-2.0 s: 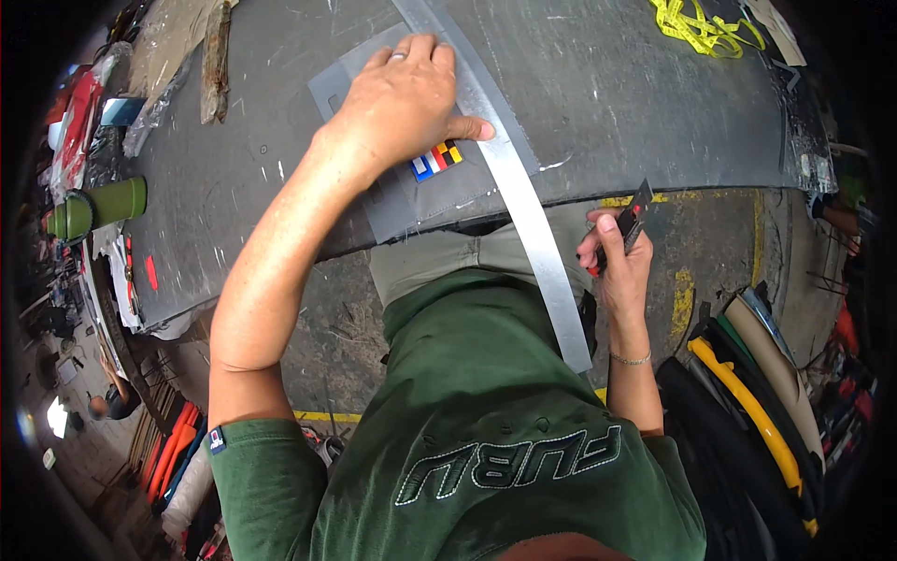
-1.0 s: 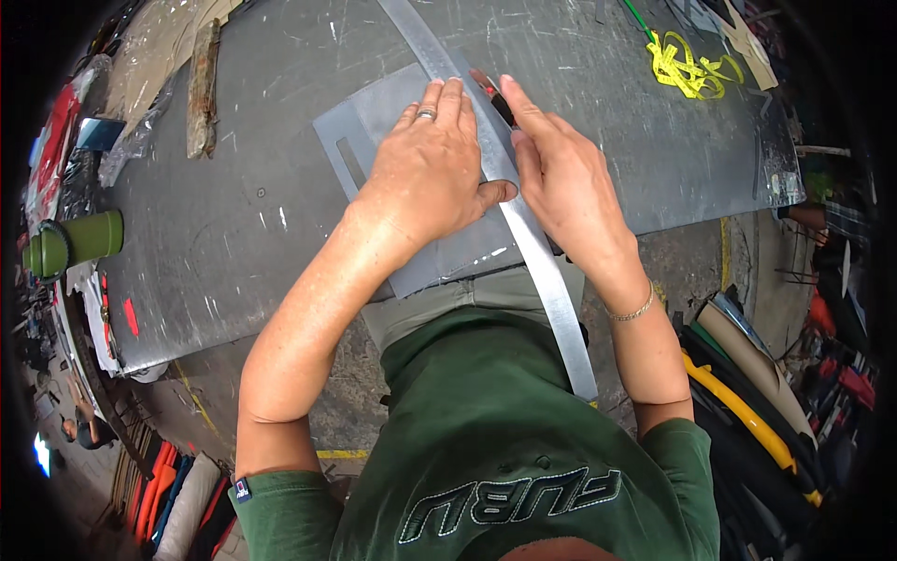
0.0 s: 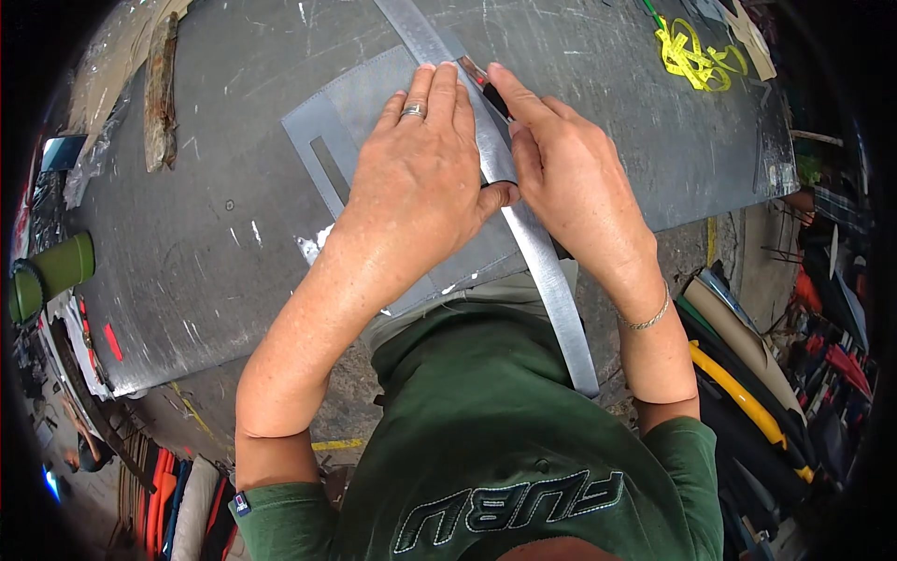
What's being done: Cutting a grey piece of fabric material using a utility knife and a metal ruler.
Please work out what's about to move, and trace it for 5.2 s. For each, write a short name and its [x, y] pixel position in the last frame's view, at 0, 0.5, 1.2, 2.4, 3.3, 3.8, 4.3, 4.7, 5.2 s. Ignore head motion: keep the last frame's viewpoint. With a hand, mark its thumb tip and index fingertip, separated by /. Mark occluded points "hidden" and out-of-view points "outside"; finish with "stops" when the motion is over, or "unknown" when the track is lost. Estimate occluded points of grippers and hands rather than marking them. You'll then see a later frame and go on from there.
black and red utility knife: [492, 95] [496, 97] [551, 201] [620, 138] [520, 149] [520, 152] [523, 161] [523, 161] [526, 128]
long metal ruler: [509, 199] [516, 201] [518, 207] [519, 222] [520, 221] [520, 224] [521, 225] [523, 223] [522, 216]
left hand: [506, 186]/[460, 80] [505, 183]/[465, 78] [502, 175]/[470, 75] [488, 182]/[434, 76] [496, 186]/[434, 70] [506, 184]/[433, 71] [505, 183]/[440, 68] [505, 184]/[439, 70] [494, 185]/[438, 71]
right hand: [531, 134]/[504, 74] [538, 132]/[502, 80] [586, 239]/[555, 172] [601, 83]/[591, 53] [505, 4]/[477, 67] [518, 4]/[466, 47] [525, 5]/[471, 38] [520, 3]/[464, 36] outside

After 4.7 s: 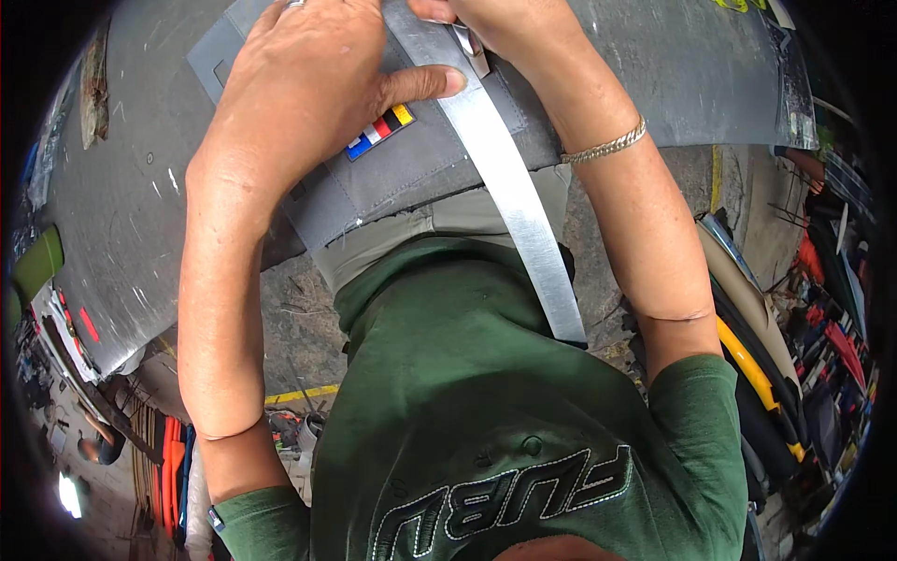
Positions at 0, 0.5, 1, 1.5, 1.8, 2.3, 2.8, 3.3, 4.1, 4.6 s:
black and red utility knife: [469, 45] [474, 9] [690, 33] [663, 106] [599, 179] [677, 198] [657, 232] [702, 253] [595, 249] [542, 254]
long metal ruler: [484, 129] [484, 123] [477, 102] [462, 95] [450, 83] [605, 86] [602, 62] [687, 96] [487, 81] [435, 135]
grey fabric piece with flag patch: [369, 112] [369, 112] [369, 112] [369, 112] [335, 97] [340, 35] [471, 17] stops
left hand: [453, 80]/outside [442, 85]/outside [457, 79]/outside [419, 69]/outside [366, 76]/[348, 5] [308, 100]/[263, 51] [256, 108]/[242, 42] [317, 125]/[267, 35] [368, 129]/[291, 36] [362, 125]/[289, 33]

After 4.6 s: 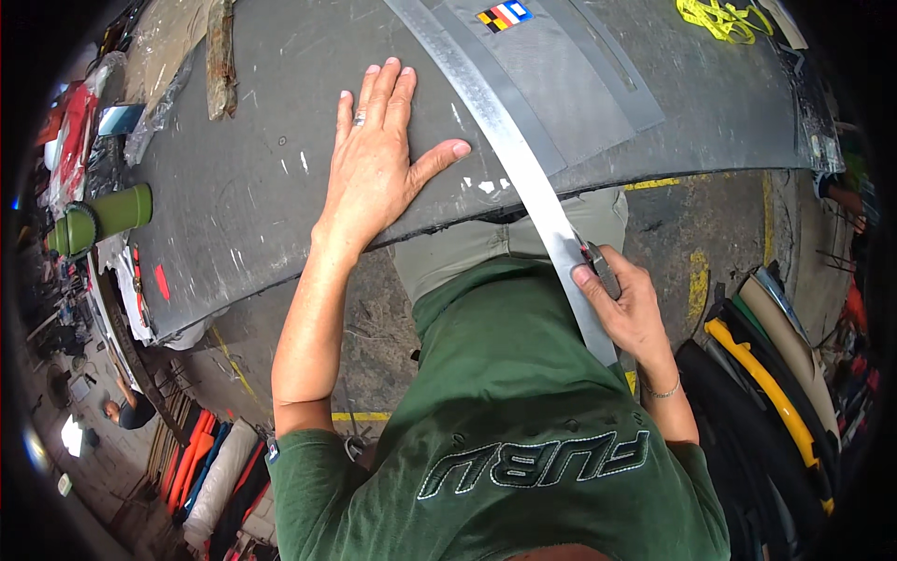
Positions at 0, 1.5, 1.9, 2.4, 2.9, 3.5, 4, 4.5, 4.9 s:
black and red utility knife: [600, 268] [587, 251] [509, 274] [595, 240] [592, 202] [517, 264] [579, 237] [590, 213] [592, 207]
long metal ruler: [519, 164] [509, 166] [476, 161] [514, 153] [509, 156] [479, 156] [502, 166] [510, 165] [511, 168]
left hand: [464, 150]/[412, 70] [457, 98]/[426, 37] [390, 92]/[394, 24] [416, 94]/[426, 50] [475, 103]/[424, 40] [422, 94]/[412, 40] [448, 95]/[421, 39] [481, 130]/[427, 37] [484, 152]/[427, 35]
right hand: [578, 274]/[585, 263] [564, 257]/[587, 243] [550, 299]/[542, 210] [579, 248]/[580, 222] [568, 215]/[555, 205] [555, 281]/[546, 217] [556, 241]/[558, 222] [555, 219]/[561, 218] [555, 221]/[560, 221]

